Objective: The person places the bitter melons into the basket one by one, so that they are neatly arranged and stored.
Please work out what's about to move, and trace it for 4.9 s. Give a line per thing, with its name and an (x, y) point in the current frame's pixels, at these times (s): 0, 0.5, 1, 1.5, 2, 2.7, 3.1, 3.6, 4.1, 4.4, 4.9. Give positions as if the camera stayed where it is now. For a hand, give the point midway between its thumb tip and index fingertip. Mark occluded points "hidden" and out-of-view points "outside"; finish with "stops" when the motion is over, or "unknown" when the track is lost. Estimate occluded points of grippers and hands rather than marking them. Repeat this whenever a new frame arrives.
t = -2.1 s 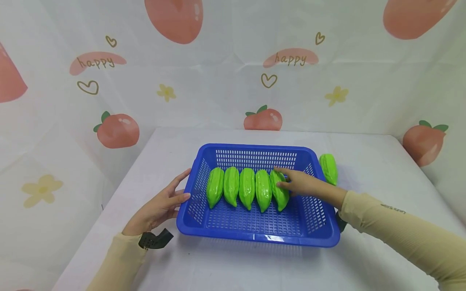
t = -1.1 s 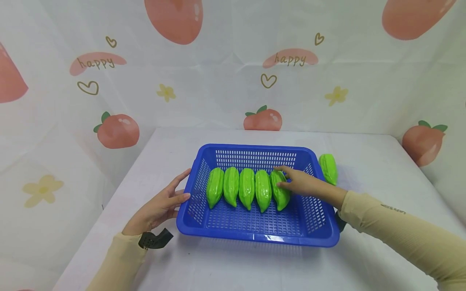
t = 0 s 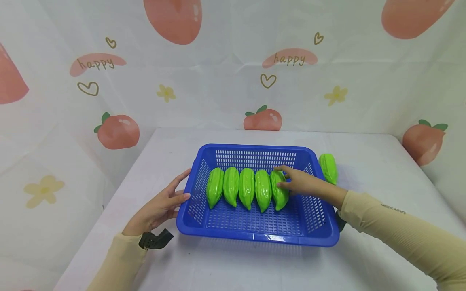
right hand: (274, 178) (274, 178) (276, 171) (284, 159) (307, 151) (334, 141) (336, 144) (331, 153) (325, 157) (324, 157) (328, 148)

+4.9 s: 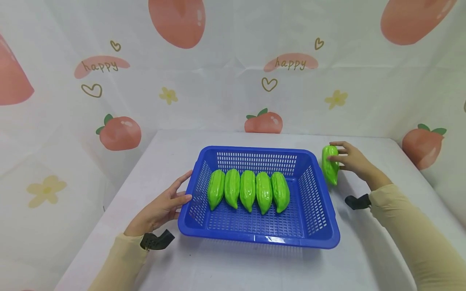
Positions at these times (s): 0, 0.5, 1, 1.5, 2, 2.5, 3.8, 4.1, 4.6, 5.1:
green bitter melon: (330, 164) (337, 145) (330, 144) (321, 153) (318, 154) (314, 154) (302, 181) (301, 184) (299, 186) (298, 187)
right hand: (329, 150) (339, 131) (336, 130) (327, 138) (321, 142) (318, 145) (306, 172) (305, 174) (300, 177) (299, 176)

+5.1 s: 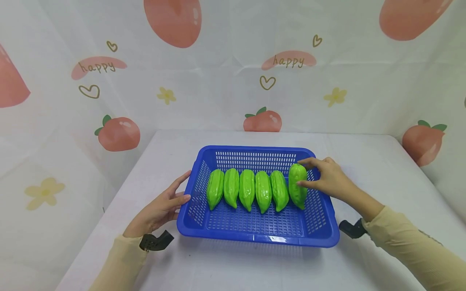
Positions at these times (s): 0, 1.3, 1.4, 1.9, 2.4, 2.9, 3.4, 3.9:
right hand: (298, 174) (296, 171) (295, 172) (295, 173) (296, 176) (297, 176) (297, 174) (303, 161)

